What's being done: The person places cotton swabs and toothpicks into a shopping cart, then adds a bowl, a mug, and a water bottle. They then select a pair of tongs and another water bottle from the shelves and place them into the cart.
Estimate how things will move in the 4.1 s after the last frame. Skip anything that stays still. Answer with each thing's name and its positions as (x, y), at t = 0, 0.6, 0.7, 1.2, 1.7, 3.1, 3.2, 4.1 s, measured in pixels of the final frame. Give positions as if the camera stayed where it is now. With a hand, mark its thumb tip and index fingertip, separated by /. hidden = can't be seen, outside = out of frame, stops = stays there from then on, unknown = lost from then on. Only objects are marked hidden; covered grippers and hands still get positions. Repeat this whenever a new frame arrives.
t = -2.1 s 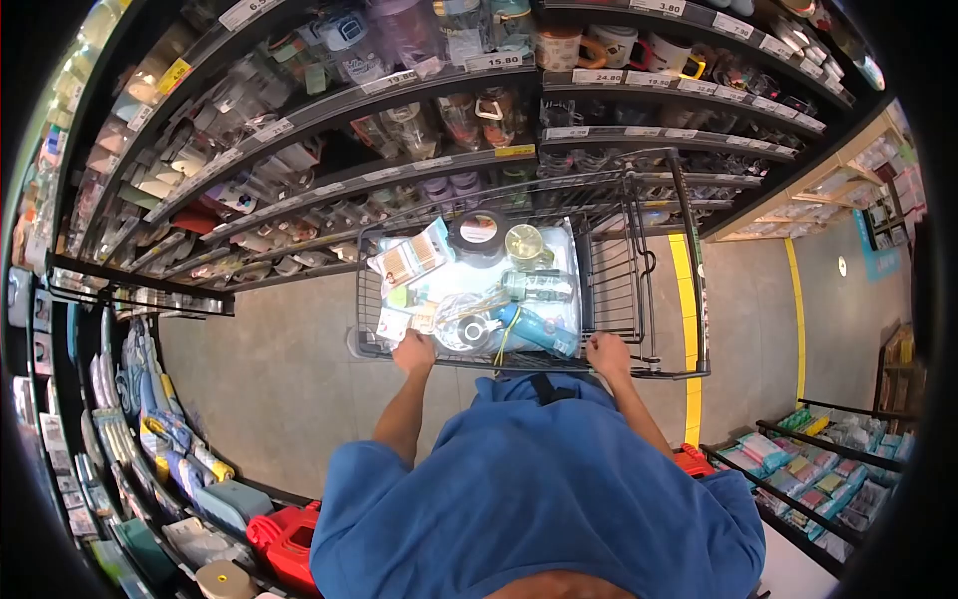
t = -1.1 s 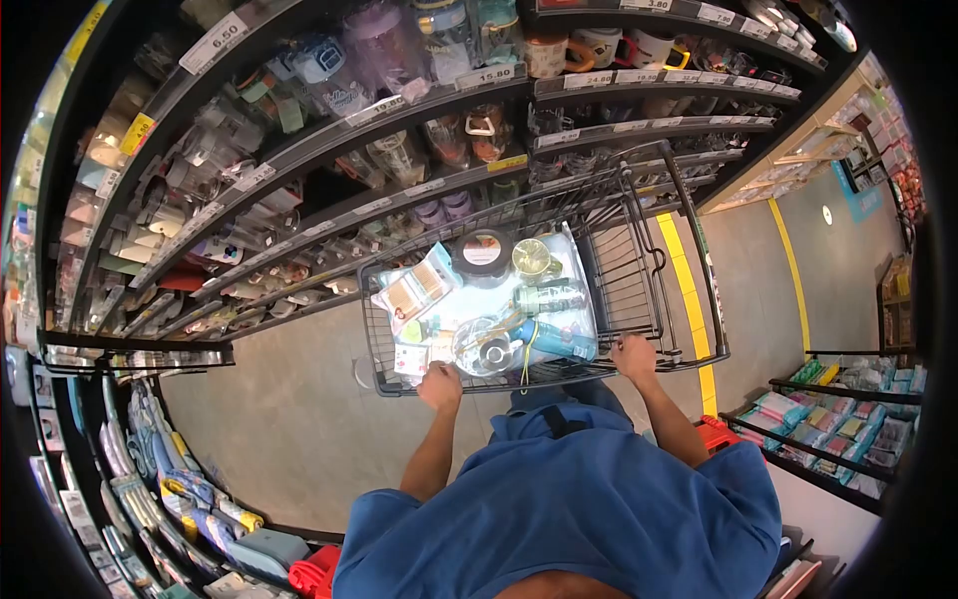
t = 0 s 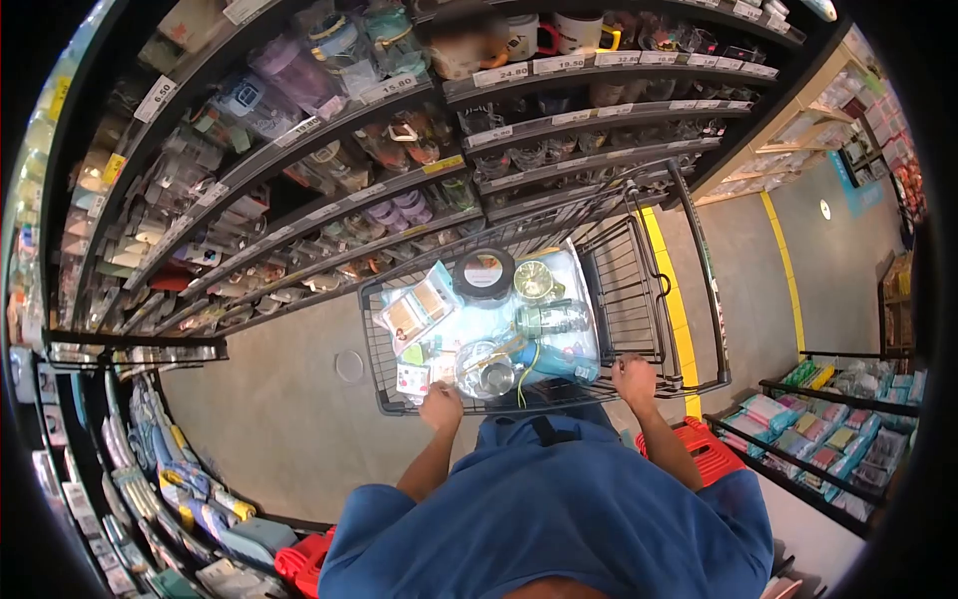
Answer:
black wire shopping cart: (539, 308) (560, 299) (562, 296) (569, 287) (576, 283) stops
left hand: (449, 389)/(445, 387) (482, 384)/(474, 386) (483, 381)/(475, 385) (499, 368)/(491, 372) (506, 362)/(497, 366) stops
right hand: (620, 364)/(623, 365) (647, 348)/(652, 349) (649, 345)/(653, 346) (657, 330)/(663, 331) (665, 322)/(669, 323) (666, 322)/(672, 325) (666, 323)/(671, 325) (615, 342)/(616, 340)

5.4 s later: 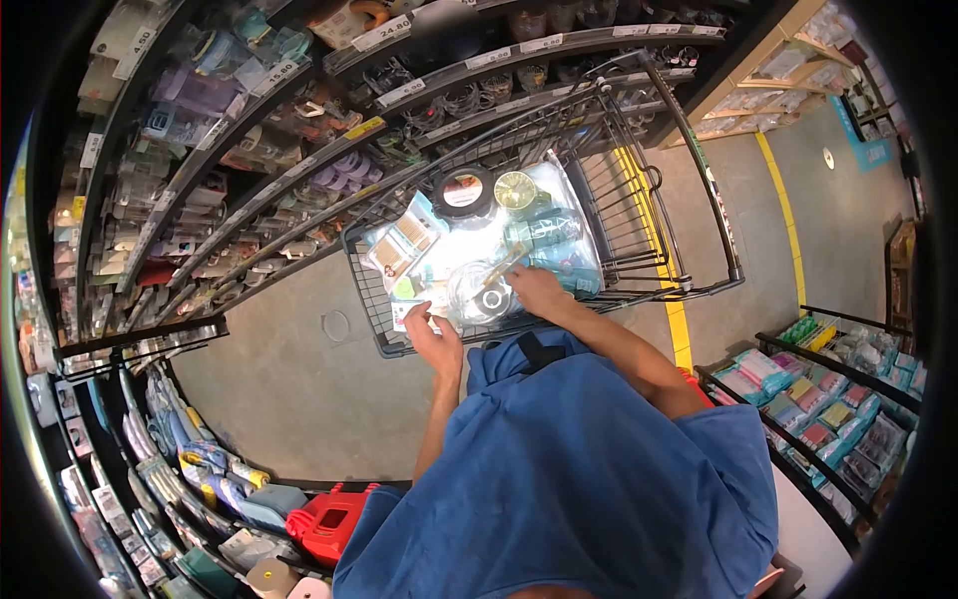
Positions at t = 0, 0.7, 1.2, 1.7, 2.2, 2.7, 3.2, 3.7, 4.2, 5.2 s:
small metal tea strainer: (493, 299) (493, 299) (490, 298) (491, 294) (493, 139) outside outside outside hidden hidden
wooden tongs in clear wrapper: (501, 271) (478, 274) (471, 266) (471, 266) (471, 266) (471, 266) (471, 266) (471, 266) (471, 266) (486, 255)
left hand: (442, 319)/(431, 305) (466, 313)/(451, 290) (474, 323)/(465, 304) (473, 315)/(467, 305) (461, 163)/(459, 144) outside outside (445, 216)/(446, 208) (510, 325)/(503, 324) (460, 284)/(441, 269)
right hand: (524, 294)/(516, 280) (524, 290)/(513, 279) (528, 291)/(521, 276) (522, 289)/(522, 283) (550, 138)/(551, 122) outside outside (591, 142)/(588, 128) (565, 300)/(568, 293) (538, 261)/(536, 243)

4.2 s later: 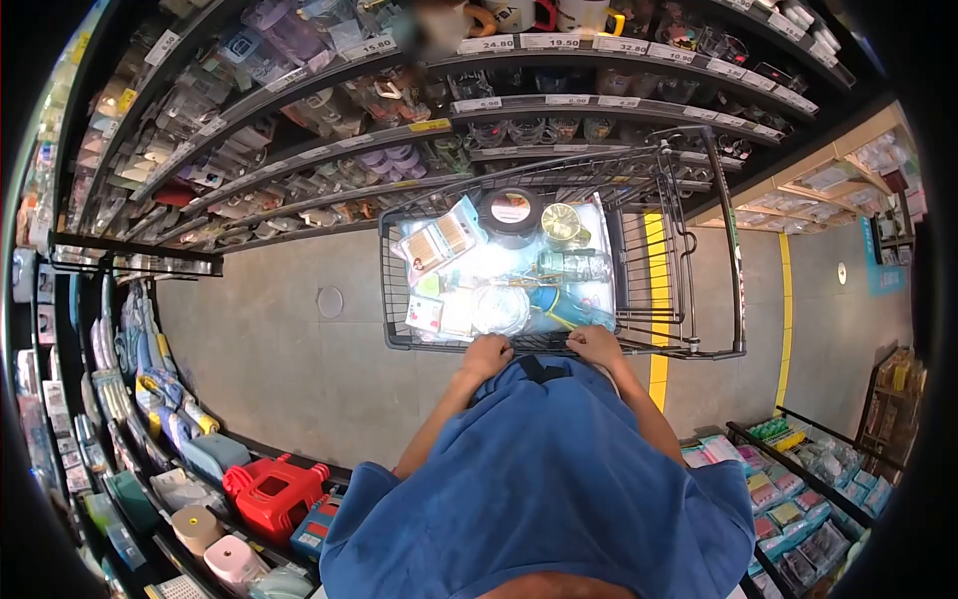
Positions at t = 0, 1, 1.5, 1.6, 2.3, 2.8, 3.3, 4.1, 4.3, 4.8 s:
wooden tongs in clear wrapper: (506, 282) (515, 282) (527, 290) (532, 294) (530, 309) (546, 305) (555, 310) (512, 314) (514, 321) (524, 345)
left hand: (512, 353)/(506, 350) (477, 301)/(463, 281) (493, 286)/(490, 281) (494, 292)/(494, 297) (489, 303)/(493, 305) (501, 319)/(501, 321) (533, 333)/(543, 315) (498, 315)/(498, 298) (500, 327)/(501, 310) (508, 361)/(510, 332)
right hand: (570, 344)/(574, 338) (555, 300)/(558, 283) (561, 295)/(564, 290) (563, 294)/(565, 291) (564, 293)/(561, 290) (573, 281)/(570, 276) (526, 271)/(522, 257) (564, 345)/(555, 322) (569, 351)/(563, 331) (586, 364)/(586, 349)

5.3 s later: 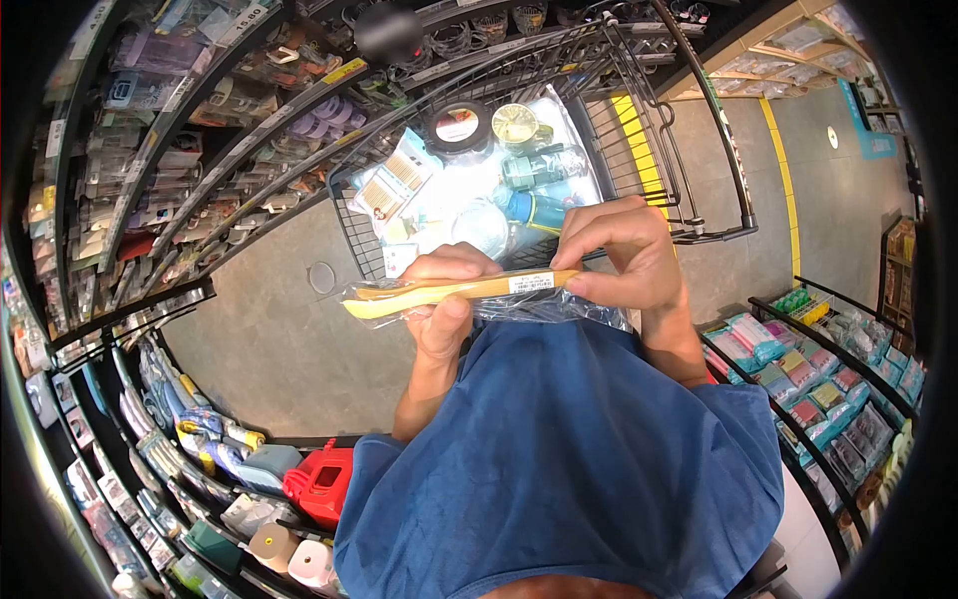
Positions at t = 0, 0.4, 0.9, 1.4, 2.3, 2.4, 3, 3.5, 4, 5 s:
wooden tongs in clear wrapper: (460, 292) (461, 288) (451, 268) (515, 198) hidden hidden hidden hidden hidden hidden
left hand: (456, 305)/(469, 270) (461, 302)/(470, 267) (475, 285)/(480, 240) (489, 219)/(494, 202) unknown
right hand: (569, 281)/(564, 264) (571, 276)/(564, 261) (559, 266)/(552, 252) (541, 210)/(541, 147) unknown

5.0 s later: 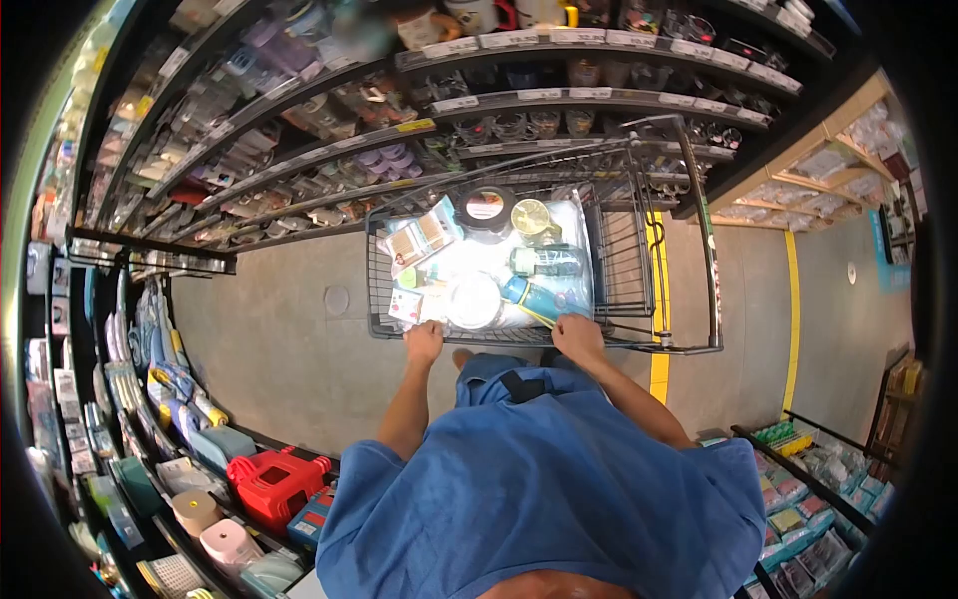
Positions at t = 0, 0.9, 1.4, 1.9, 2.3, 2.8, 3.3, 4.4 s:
black wire shopping cart: (539, 255) (461, 273) (441, 271) (428, 269) (417, 265) (387, 269) (372, 264) (383, 267)
blue water bottle with yellow strap: (539, 301) (539, 301) (539, 301) (539, 301) (539, 301) (539, 301) (539, 301) (403, 309)
left hand: (438, 325)/(438, 327) (387, 331)/(387, 334) (365, 328)/(366, 331) (358, 331)/(355, 334) (346, 326)/(343, 327) (314, 323)/(313, 325) (293, 320)/(294, 321) (337, 302)/(348, 308)
right hand: (559, 327)/(563, 328) (493, 346)/(505, 346) (472, 343)/(484, 344) (452, 337)/(461, 340) (436, 328)/(444, 332) (389, 331)/(401, 334) (357, 328)/(368, 328) (351, 320)/(363, 301)

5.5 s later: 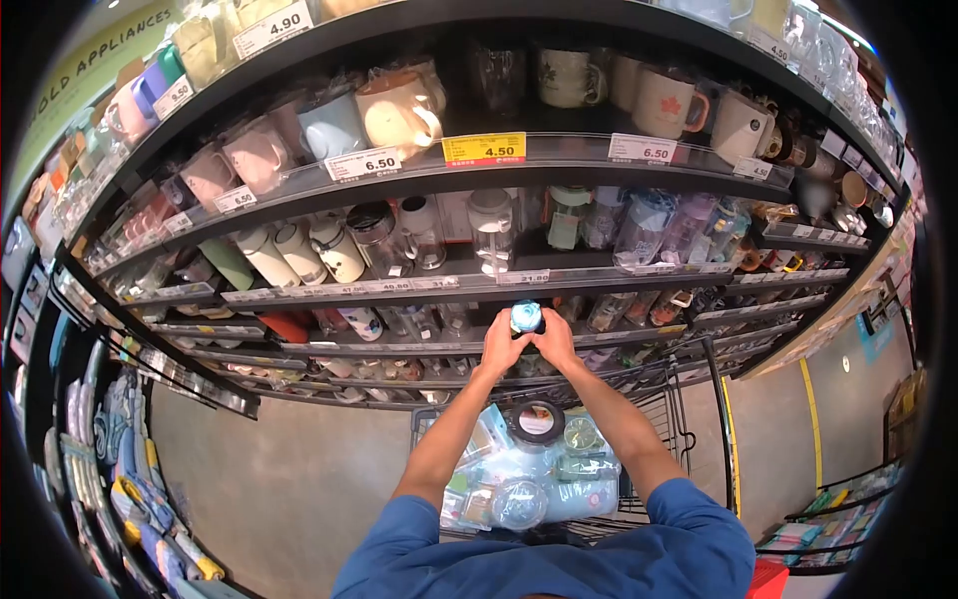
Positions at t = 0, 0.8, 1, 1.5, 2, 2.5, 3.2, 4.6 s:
clear green water bottle: (588, 467) (588, 467) (588, 467) (588, 467) (585, 467) (587, 465) (576, 478) (559, 259)
left hand: (531, 337)/(516, 307) (532, 328)/(512, 303) (523, 335)/(494, 307) (561, 486)/(555, 470) (574, 515)/(568, 504) (581, 506)/(574, 500) (573, 475)/(562, 481) (584, 289)/(565, 248)
right hand: (533, 335)/(539, 310) (553, 347)/(564, 325) (580, 392)/(590, 371) (618, 470)/(623, 454) (605, 477)/(601, 465) (612, 472)/(610, 457) (580, 486)/(588, 475) (592, 281)/(597, 237)

